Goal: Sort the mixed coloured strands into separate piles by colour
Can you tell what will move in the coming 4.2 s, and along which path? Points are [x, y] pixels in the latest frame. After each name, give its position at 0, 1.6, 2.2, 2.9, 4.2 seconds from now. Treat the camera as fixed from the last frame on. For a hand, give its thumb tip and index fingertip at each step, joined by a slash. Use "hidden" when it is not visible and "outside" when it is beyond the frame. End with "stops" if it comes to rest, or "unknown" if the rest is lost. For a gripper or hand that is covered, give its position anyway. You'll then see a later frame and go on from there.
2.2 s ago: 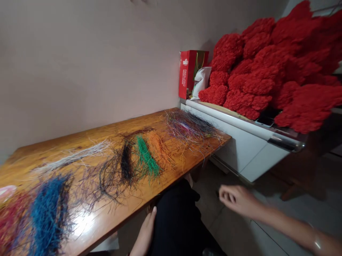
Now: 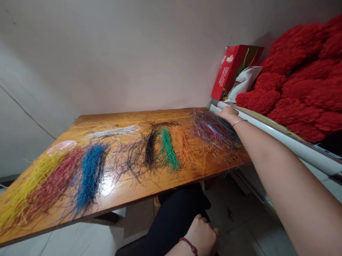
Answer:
bunch of wiry grey strands: hidden [227, 89] [201, 46] [157, 52] [169, 111]
left hand: [217, 243]/[213, 240] [218, 243]/[211, 237] [218, 243]/[211, 236] [161, 187]/[166, 184] [159, 139]/[162, 131]
right hand: [216, 113]/[224, 112] [229, 83]/[229, 83] [205, 51]/[208, 54] [166, 69]/[172, 75] [171, 123]/[171, 122]

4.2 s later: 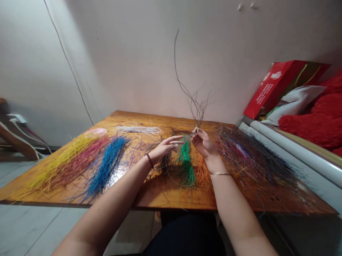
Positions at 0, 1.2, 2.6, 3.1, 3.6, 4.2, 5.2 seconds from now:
bunch of wiry grey strands: [198, 118] [213, 112] [218, 114] [218, 112] [219, 113] [217, 113] [216, 113]
left hand: [181, 145]/[185, 138] [162, 130]/[161, 132] [80, 120]/[84, 121] [113, 122]/[114, 123] [139, 124]/[139, 125] [142, 172]/[140, 165] [150, 128]/[147, 127]
right hand: [198, 130]/[197, 130] [208, 126]/[209, 127] [212, 128]/[215, 129] [212, 127]/[215, 128] [212, 127]/[214, 129] stops

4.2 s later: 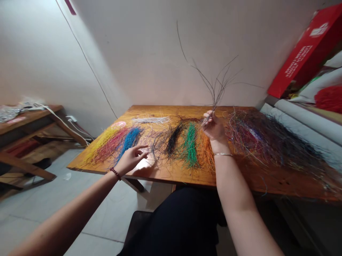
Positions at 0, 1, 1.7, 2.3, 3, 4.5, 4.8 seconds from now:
bunch of wiry grey strands: [216, 97] [214, 97] [213, 98] [212, 99] [223, 98] stops
left hand: [149, 153]/[149, 148] [153, 117]/[151, 117] [165, 133]/[165, 133] [178, 143]/[178, 143] [177, 151]/[178, 146] [145, 142]/[143, 141] [116, 140]/[112, 140]
right hand: [211, 112]/[212, 113] [210, 113]/[211, 115] [208, 113]/[210, 114] [208, 112]/[209, 113] [217, 112]/[219, 112] stops

